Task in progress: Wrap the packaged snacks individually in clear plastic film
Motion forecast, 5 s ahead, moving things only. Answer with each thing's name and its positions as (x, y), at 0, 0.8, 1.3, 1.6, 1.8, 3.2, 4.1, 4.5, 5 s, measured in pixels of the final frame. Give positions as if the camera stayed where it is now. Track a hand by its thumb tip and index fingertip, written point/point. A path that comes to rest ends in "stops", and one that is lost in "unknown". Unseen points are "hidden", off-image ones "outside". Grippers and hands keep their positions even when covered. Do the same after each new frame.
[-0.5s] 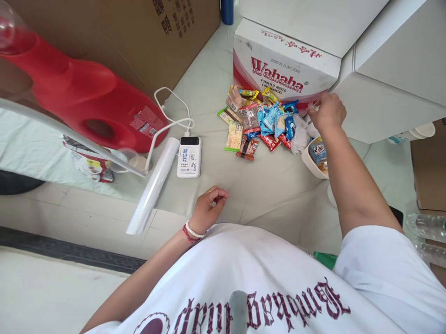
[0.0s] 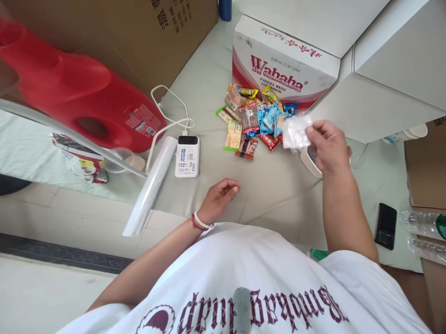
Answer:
clear plastic film sheet: (295, 132) (266, 187) (255, 198) (263, 202) (276, 206) (263, 179) (252, 189) (251, 185) (262, 196)
left hand: (240, 186)/(240, 188) (251, 182)/(249, 183) (234, 179)/(232, 177) (259, 182)/(261, 174) (281, 201)/(275, 201) (248, 163)/(247, 173) (246, 176)/(243, 186) (234, 170)/(230, 186) (240, 195)/(249, 189)
right hand: (304, 128)/(305, 130) (284, 179)/(282, 181) (297, 194)/(293, 196) (289, 192)/(287, 195) (298, 188)/(295, 189) (284, 177)/(279, 179) (271, 184)/(267, 188) (275, 190)/(277, 189) (286, 197)/(288, 197)

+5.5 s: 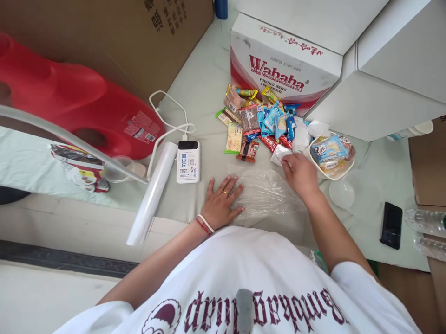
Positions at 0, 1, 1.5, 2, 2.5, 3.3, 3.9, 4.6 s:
clear plastic film sheet: (261, 192) (261, 192) (261, 192) (261, 192) (261, 192) (254, 194) (258, 197) (261, 205)
red and white snack packet: (269, 142) (267, 142) (265, 184) (252, 201) (255, 202) (255, 202) (252, 202) (249, 204)
left hand: (243, 207)/(244, 186) (233, 218)/(231, 185) (229, 227)/(235, 188) (230, 221)/(230, 183) (219, 208)/(219, 192) (230, 204)/(227, 208) (243, 200)/(224, 170) (239, 205)/(248, 203)
right hand: (285, 162)/(283, 160) (271, 145)/(276, 142) (276, 187)/(273, 178) (265, 203)/(260, 196) (276, 243)/(270, 237) (282, 204)/(279, 204) (258, 176)/(256, 176) (257, 216)/(243, 211)

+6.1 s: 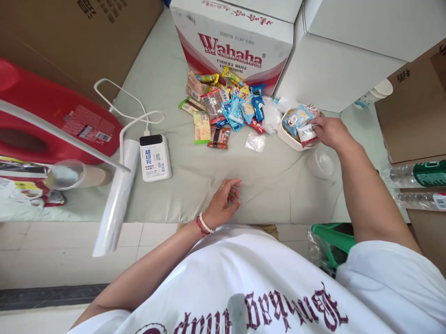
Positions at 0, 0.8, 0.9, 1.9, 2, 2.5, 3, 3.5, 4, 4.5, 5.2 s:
clear plastic film sheet: (307, 134) (341, 123) (347, 122) (389, 118) (388, 118) (384, 120) stops
clear plastic film sheet: (255, 142) (255, 142) (255, 142) (255, 142) (255, 142) (255, 142) (254, 141) (243, 167) (246, 162) (263, 160) (245, 162)
red and white snack packet: (307, 134) (341, 123) (347, 122) (389, 118) (389, 115) (384, 120) stops
white tub of snacks: (299, 128) (314, 115) (319, 112) (366, 116) stops
clear plastic bowl: (322, 162) (322, 162) (322, 162) (322, 162) (322, 162) (320, 139) (317, 128) stops
left hand: (239, 202)/(242, 184) (231, 197)/(233, 196) (231, 197)/(233, 196) (232, 197)/(233, 196) (232, 196)/(233, 196) (223, 204)/(229, 203) (206, 200)/(211, 201) (244, 165)/(244, 169) (225, 158)/(223, 162) (254, 163)/(254, 165) (234, 144)/(235, 155)
right hand: (316, 129)/(309, 126) (309, 133)/(307, 136) (313, 133)/(311, 136) (365, 123)/(361, 123) (372, 127)/(371, 123) (318, 157)/(313, 155) (260, 145)/(257, 147) (243, 168)/(244, 170) (268, 159)/(270, 162) (276, 151)/(276, 155) (271, 141)/(266, 147)

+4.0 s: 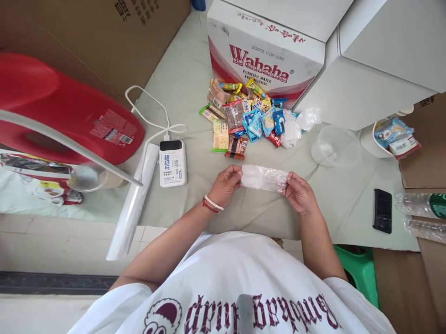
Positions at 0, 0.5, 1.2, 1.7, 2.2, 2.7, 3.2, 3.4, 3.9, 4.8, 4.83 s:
clear plastic film sheet: (264, 178) (283, 179) (265, 179) (258, 174) (251, 172) (263, 175) (261, 177) stops
left hand: (244, 172)/(240, 174) (271, 179)/(271, 181) (256, 160)/(254, 170) (243, 153)/(241, 161) (234, 148)/(232, 156) (237, 202)/(254, 202) (240, 199)/(249, 203) (255, 187)/(263, 190) (273, 185)/(273, 188) (269, 185)/(268, 190) (269, 185)/(268, 190)
right hand: (287, 177)/(287, 180) (298, 172)/(296, 175) (295, 162)/(287, 166) (275, 169)/(275, 171) (266, 179)/(268, 181) (278, 171)/(280, 174) (277, 185)/(276, 192) (277, 187)/(277, 189) (274, 189)/(276, 189) (275, 192)/(280, 186) (278, 190)/(281, 188)

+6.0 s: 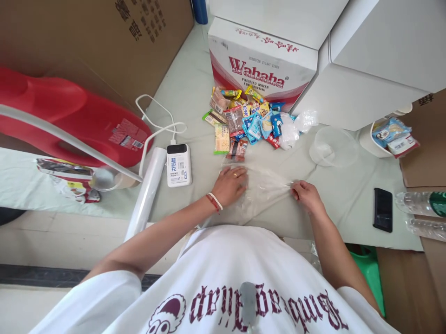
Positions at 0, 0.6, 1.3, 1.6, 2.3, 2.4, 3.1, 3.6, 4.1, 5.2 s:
clear plastic film sheet: (259, 188) (248, 193) (248, 193) (248, 193) (248, 193) (248, 193) (243, 184) (240, 180) (259, 182) (266, 182)
light blue snack packet: (252, 128) (252, 128) (260, 123) (263, 149) (243, 185) (242, 187) (244, 184) (244, 184) (247, 181) (265, 180)
left hand: (245, 185)/(250, 179) (240, 214)/(239, 180) (230, 185)/(237, 178) (230, 178)/(238, 165) (223, 174)/(235, 162) (222, 176)/(234, 168) (216, 180)/(217, 185) (224, 173)/(214, 161) (235, 179)/(238, 179) (262, 197)/(261, 171)
right hand: (292, 183)/(295, 189) (293, 164)/(290, 164) (263, 133)/(263, 130) (271, 154)/(268, 147) (258, 183)/(245, 185) (259, 185)/(244, 188) (270, 182)/(269, 183) (246, 165)/(243, 164) (250, 197)/(237, 191) (261, 184)/(257, 177)

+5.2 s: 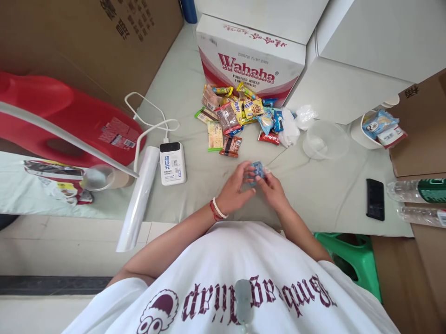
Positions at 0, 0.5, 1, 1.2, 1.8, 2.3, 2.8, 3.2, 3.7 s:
clear plastic film sheet: (257, 172) (284, 156) (306, 143) stops
light blue snack packet: (256, 172) (281, 158) (306, 143) stops
clear plastic film sheet: hidden hidden hidden (284, 134) (257, 167) (251, 158) (242, 171) (243, 171) (244, 185)
left hand: (256, 190)/(254, 164) (233, 199)/(233, 187) (223, 199)/(224, 196) (223, 201)/(225, 200) (256, 167)/(253, 167) (242, 168)/(239, 170) (220, 161)/(213, 165) (216, 163)/(212, 165) (239, 185)/(234, 187)

